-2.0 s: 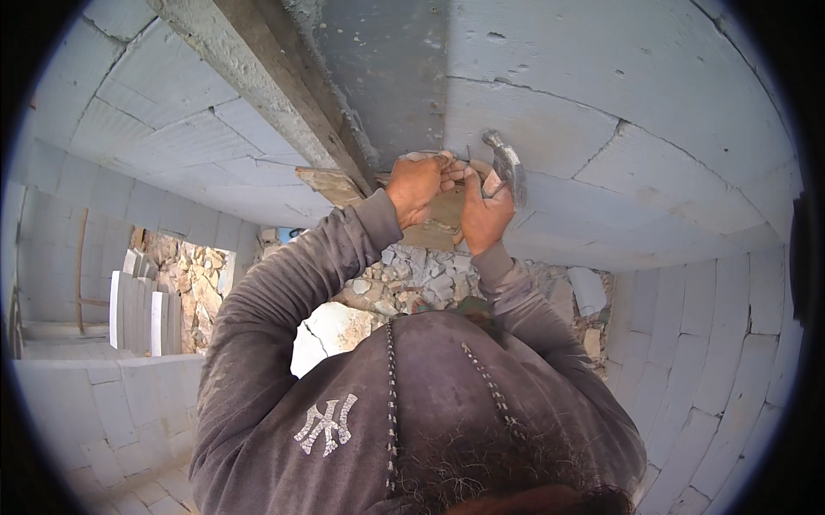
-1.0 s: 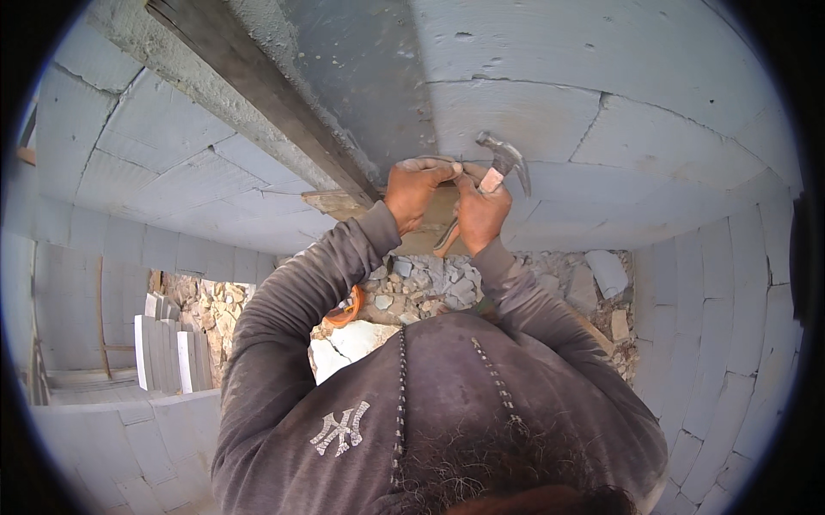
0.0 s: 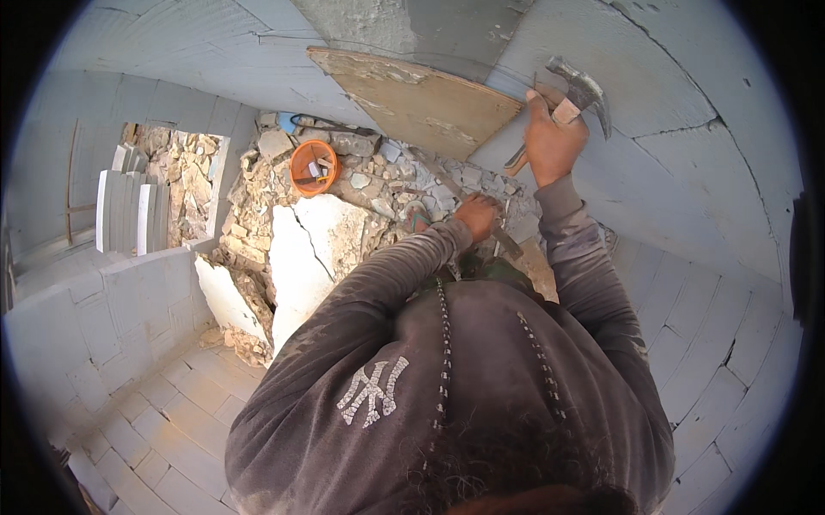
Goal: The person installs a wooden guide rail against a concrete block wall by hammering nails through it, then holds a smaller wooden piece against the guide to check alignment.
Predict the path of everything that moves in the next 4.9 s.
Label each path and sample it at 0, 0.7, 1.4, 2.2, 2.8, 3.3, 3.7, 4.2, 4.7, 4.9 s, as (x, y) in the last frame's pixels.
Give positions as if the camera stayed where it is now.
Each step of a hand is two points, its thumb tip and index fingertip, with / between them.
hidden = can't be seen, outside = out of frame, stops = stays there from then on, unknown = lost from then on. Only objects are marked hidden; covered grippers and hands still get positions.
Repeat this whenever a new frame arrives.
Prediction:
claw hammer with wooden handle: (563, 113) (548, 137) (570, 177) (575, 197) (521, 140) (539, 185) (516, 124) (529, 168) (550, 175) (547, 174)
long dark wooden batten: (467, 206) (489, 220) (511, 235) stops
thin tie wire: (516, 80) (514, 122) (519, 163) (528, 171) (500, 178) (503, 179) (504, 172) (506, 164) (508, 156) (510, 148)
left hand: (498, 227)/(499, 213) (508, 123)/(510, 116) (503, 140)/(505, 146) (521, 166)/(514, 170) (501, 188)/(496, 199) (497, 177)/(488, 185) (489, 179)/(479, 186) (498, 171)/(499, 185) (497, 159)/(507, 155) (507, 151)/(517, 145)
right hand: (532, 97)/(534, 93) (515, 128)/(515, 123) (540, 171)/(543, 158) (553, 199)/(551, 191) (508, 161)/(510, 158) (527, 209)/(532, 199) (503, 156)/(507, 138) (510, 198)/(505, 197) (526, 195)/(524, 187) (520, 188)/(520, 178)

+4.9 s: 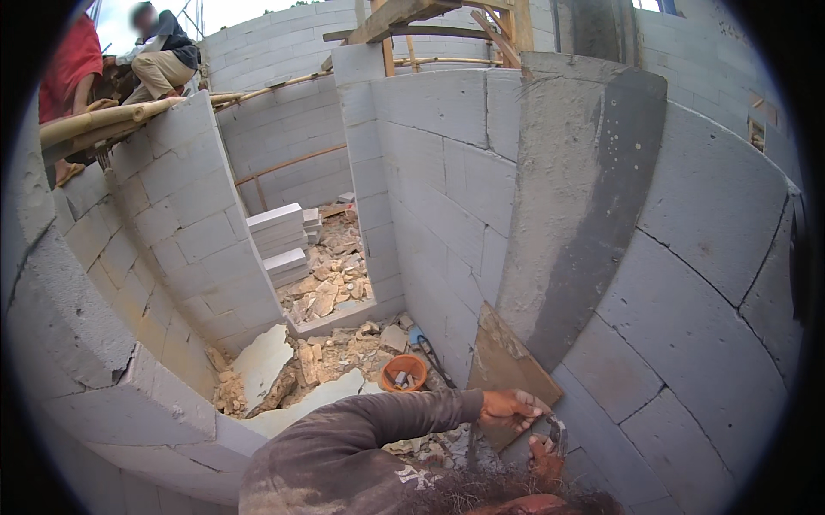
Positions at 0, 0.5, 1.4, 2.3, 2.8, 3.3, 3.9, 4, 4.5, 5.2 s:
claw hammer with wooden handle: (554, 440) (550, 445) (571, 417) (556, 437) (521, 456) (529, 490) hidden hidden hidden outside
long dark wooden batten: (505, 473) (505, 473) (505, 473) (505, 473) (505, 473) (505, 473) (505, 473) (505, 473) (515, 492) (572, 503)
thin tie wire: (541, 412) hidden hidden hidden hidden (517, 425) (494, 443) (494, 440) (489, 428) (499, 442)
left hand: (539, 410)/(546, 415) (557, 403)/(557, 408) (522, 418)/(525, 424) (508, 427)/(513, 432) (501, 430)/(502, 435) (512, 415)/(516, 420) (504, 413)/(503, 413) (506, 413)/(501, 410) (506, 409)/(500, 406) (514, 410)/(515, 414)
right hand: (533, 441)/(536, 438) (535, 441)/(534, 444) (554, 422)/(568, 420) (541, 438)/(544, 447) (508, 455)/(513, 462) (518, 488)/(513, 494) outside outside (445, 508)/(447, 507) outside

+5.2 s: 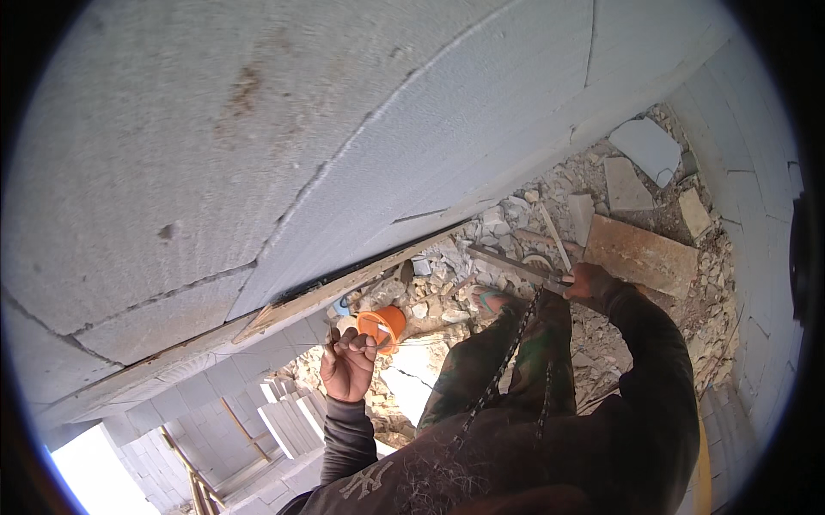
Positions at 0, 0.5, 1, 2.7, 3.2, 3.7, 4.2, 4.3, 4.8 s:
claw hammer with wooden handle: (567, 279) (646, 288) (660, 341) (74, 435) hidden hidden (95, 391) (98, 396) (72, 375)
long dark wooden batten: (522, 269) (578, 302) (596, 364) (104, 316) (68, 319) (57, 324) (94, 309) (91, 312) (88, 298)
thin tie wire: (380, 360) (329, 353) (314, 370) (260, 340) (263, 300) (291, 273) (319, 296) (318, 302) hidden
left hand: (327, 349)/(335, 342) (291, 349)/(296, 346) (285, 358)/(287, 360) (224, 326)/(236, 320) (231, 288)/(246, 285) (268, 265)/(283, 265) (289, 284)/(302, 279) (288, 290)/(300, 285) (286, 281)/(292, 275)
right hand: (569, 299)/(577, 278) (607, 257)/(604, 257) (625, 308)/(614, 269) unknown

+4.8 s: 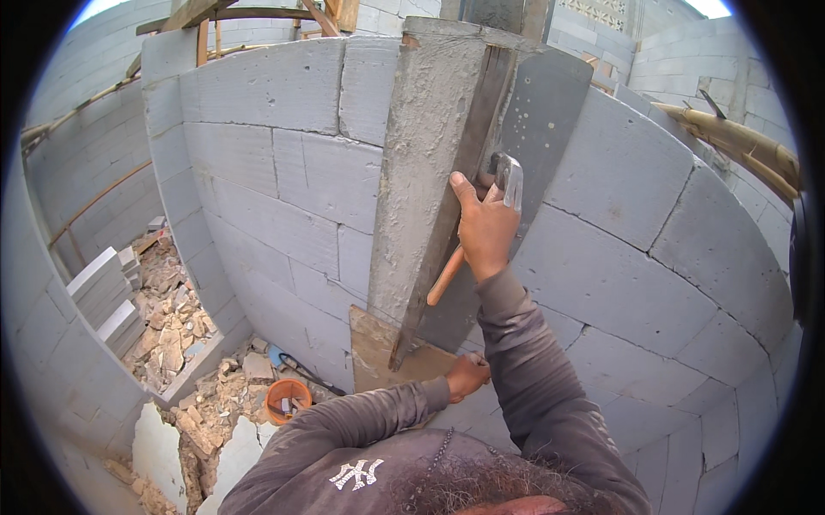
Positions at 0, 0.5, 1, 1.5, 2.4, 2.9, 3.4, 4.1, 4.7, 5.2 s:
claw hammer with wooden handle: (491, 197) (486, 200) (488, 197) (501, 189) (449, 252) (458, 263) (467, 247) (507, 177) (516, 190) (479, 175)
long dark wooden batten: (458, 187) (452, 183) (453, 182) (469, 165) (430, 283) (434, 276) (432, 248) (472, 137) (472, 140) (479, 145)
left hand: (491, 367)/(491, 368) (494, 370)/(488, 372) (497, 366)/(494, 365) (494, 373)/(490, 372) (495, 373)/(489, 377) (489, 363)/(487, 367) (497, 365)/(498, 370) (495, 376)/(492, 380) stops
right hand: (459, 180)/(484, 177) (451, 180)/(476, 170) (453, 171)/(469, 171) (468, 157)/(475, 162) (475, 141)/(476, 172) (462, 136)/(465, 149) (458, 159)/(468, 154) (470, 156)/(480, 183) (475, 166)/(499, 175) (454, 160)/(475, 180)

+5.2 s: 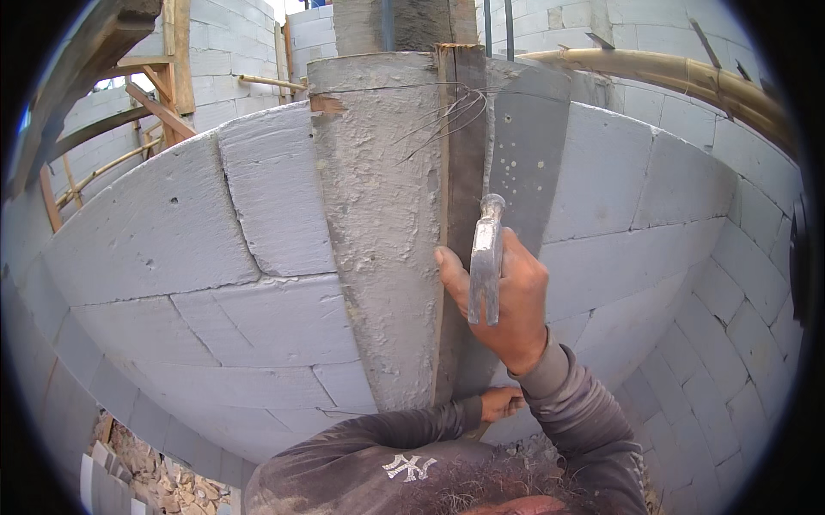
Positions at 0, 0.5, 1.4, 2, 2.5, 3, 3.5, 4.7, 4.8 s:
claw hammer with wooden handle: (486, 261) (487, 270) (570, 446) (549, 419) (547, 385) (545, 389) (545, 415) (523, 425) (524, 431)
long dark wooden batten: (460, 219) (459, 229) (446, 313) stops
right hand: (446, 255)/(482, 269) (445, 263)/(481, 278) (548, 454)/(546, 455) (528, 427)/(534, 421) (523, 397)/(529, 387) (522, 396)/(524, 390) (531, 416)/(535, 417) (533, 420)/(540, 428) (534, 420)/(541, 427)

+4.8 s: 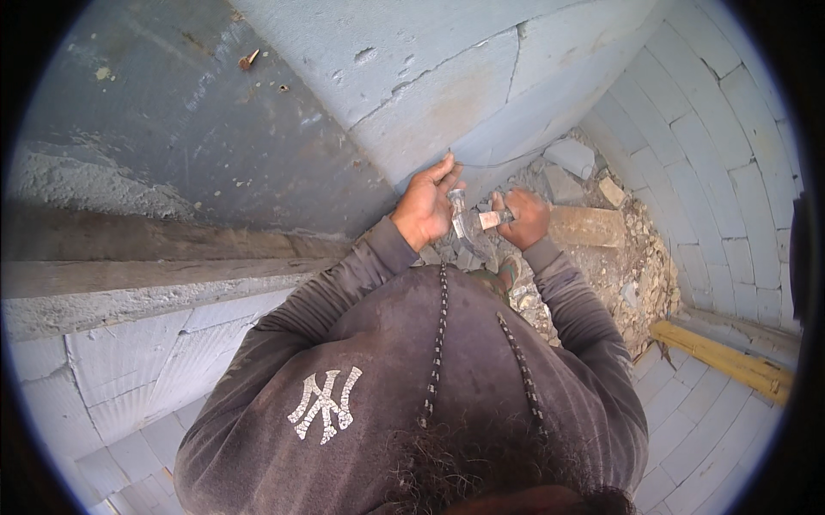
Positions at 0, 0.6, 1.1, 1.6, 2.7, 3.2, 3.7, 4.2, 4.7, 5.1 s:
claw hammer with wooden handle: (487, 219) (479, 213) (475, 160) (472, 152) (502, 230) (489, 204) (491, 195) (491, 167) (509, 141) (508, 229)
thin tie wire: (469, 165) (459, 160) (451, 161) (449, 161) (468, 166) (469, 165) (469, 163) (460, 163) (455, 155) (470, 152)
left hand: (448, 154)/(456, 160) (445, 155)/(455, 165) (442, 154)/(456, 158) (424, 174)/(430, 181) (439, 165)/(438, 171) stops
right hand: (496, 199)/(509, 207) (472, 190)/(477, 168) (454, 171)/(460, 162) (452, 166)/(459, 161) (518, 212)/(526, 201) (520, 201)/(526, 192) (520, 195)/(525, 185) (473, 176)/(481, 164) (465, 161)/(464, 159) (497, 226)/(504, 207)

